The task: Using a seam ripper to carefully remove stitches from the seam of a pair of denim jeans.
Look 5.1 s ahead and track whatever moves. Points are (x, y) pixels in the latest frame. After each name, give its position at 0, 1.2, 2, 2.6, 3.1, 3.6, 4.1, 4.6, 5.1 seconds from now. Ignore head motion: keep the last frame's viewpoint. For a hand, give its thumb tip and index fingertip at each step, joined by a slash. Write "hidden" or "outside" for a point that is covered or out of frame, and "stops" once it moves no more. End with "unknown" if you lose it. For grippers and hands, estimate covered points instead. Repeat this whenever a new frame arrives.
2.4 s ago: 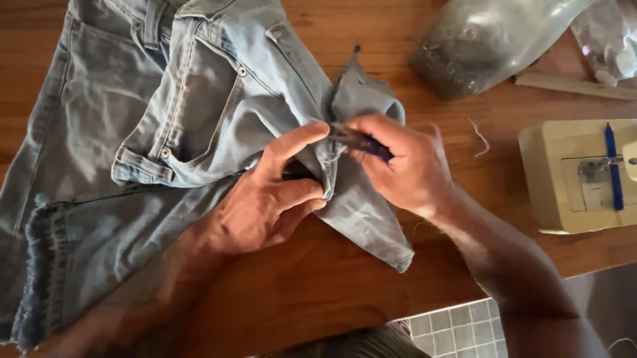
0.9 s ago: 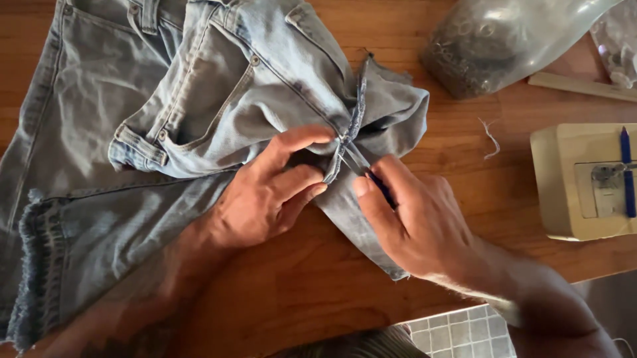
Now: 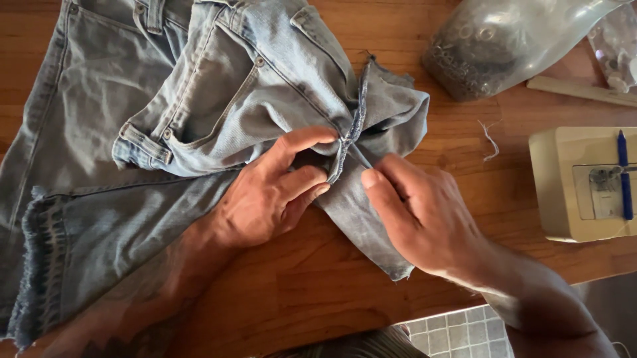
light blue denim jeans: (237, 117) (246, 105) (222, 109) (218, 111) (211, 131) (208, 118) stops
blue-handled seam ripper: (362, 162) (411, 130) (396, 134) (393, 140) (390, 152) (375, 199) (342, 193) (345, 184) (347, 173)
left hand: (326, 181)/(321, 183) (280, 134)/(247, 103) (284, 143)/(282, 125) (310, 159)/(257, 153) (326, 177)/(319, 178) (320, 182)/(320, 170) (325, 183)/(322, 172) (326, 184)/(322, 179) (324, 184)/(324, 179)
right hand: (368, 177)/(389, 197) (384, 125)/(384, 116) (366, 130)/(359, 126) (367, 132)/(356, 122) (371, 135)/(356, 127) (365, 211)/(357, 191) (337, 210)/(336, 200) (340, 197)/(351, 206) (344, 188)/(355, 210)

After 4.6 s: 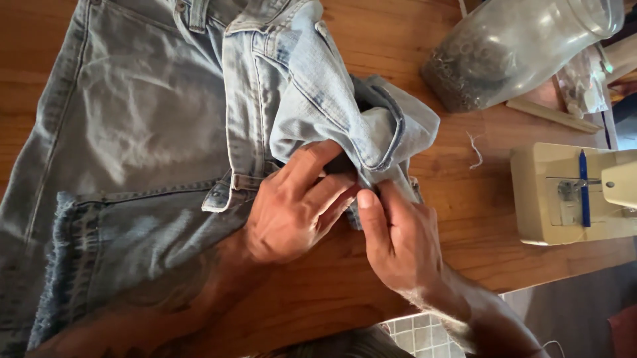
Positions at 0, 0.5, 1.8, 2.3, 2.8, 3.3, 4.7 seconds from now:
right hand: (367, 198)/(372, 207) (371, 189)/(375, 210) (370, 187)/(376, 210) (374, 192)/(375, 211) (374, 191)/(379, 210) (371, 189)/(376, 199) (374, 191)/(384, 200)

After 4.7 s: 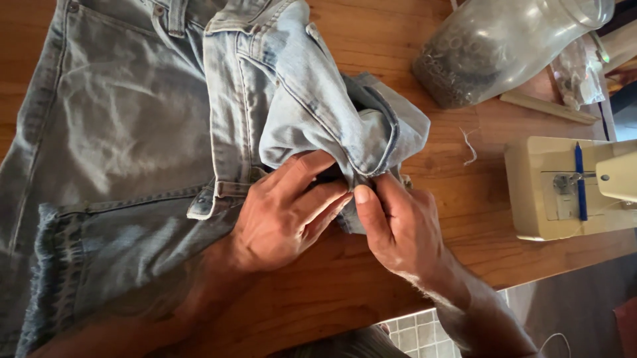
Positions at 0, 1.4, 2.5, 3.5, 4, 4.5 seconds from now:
light blue denim jeans: (227, 124) (228, 125) (228, 125) (231, 126) (231, 124) (237, 115)
blue-handled seam ripper: (365, 182) (367, 180) (367, 180) (423, 167) (405, 197) (403, 177)
left hand: (346, 195)/(347, 186) (348, 197)/(347, 188) (349, 199)/(351, 192) (342, 205)/(333, 212) (354, 176)/(340, 197) (345, 191)/(302, 194)
right hand: (362, 193)/(374, 201) (366, 192)/(378, 206) (364, 190)/(383, 209) (401, 146)/(394, 137) (375, 181)/(377, 167) (381, 168)/(379, 158)

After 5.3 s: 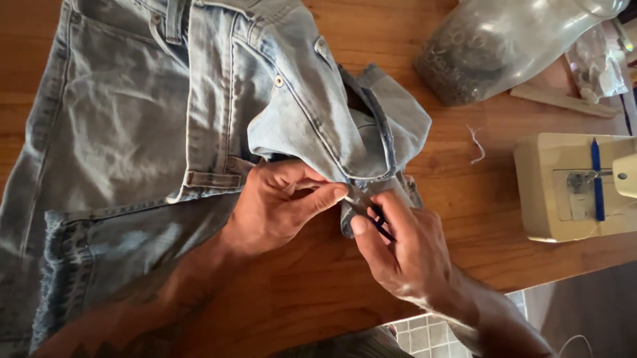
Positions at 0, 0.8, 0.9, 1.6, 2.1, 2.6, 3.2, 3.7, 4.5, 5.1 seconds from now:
blue-handled seam ripper: (370, 213) (369, 205) (368, 203) stops
left hand: (341, 193)/(343, 188) (343, 193)/(343, 194) (343, 193)/(345, 193) (344, 195)/(348, 191) (346, 190)/(351, 183) (346, 192)/(352, 185) (344, 193)/(350, 185) (346, 193)/(356, 184) (344, 196)/(353, 191) (340, 195)/(349, 190)
right hand: (359, 219)/(362, 205) (357, 212)/(360, 192) (358, 208)/(360, 193) (356, 203)/(362, 198) (354, 200)/(354, 188) (357, 204)/(363, 197) (358, 201)/(363, 202) (357, 199)/(358, 184) (362, 204)/(362, 193) (359, 206)/(361, 188)

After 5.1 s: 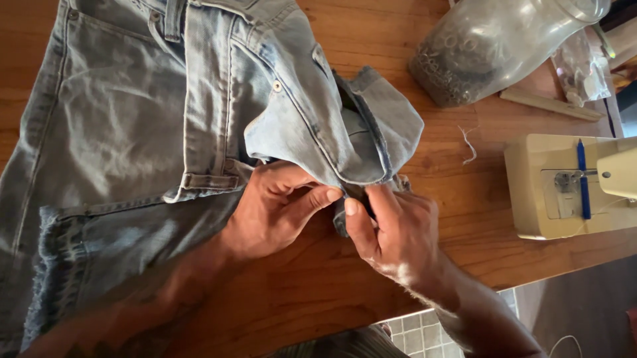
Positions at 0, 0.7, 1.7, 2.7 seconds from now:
right hand: (355, 201)/(357, 185) (352, 202)/(356, 188) (354, 197)/(358, 201) (354, 200)/(357, 195)

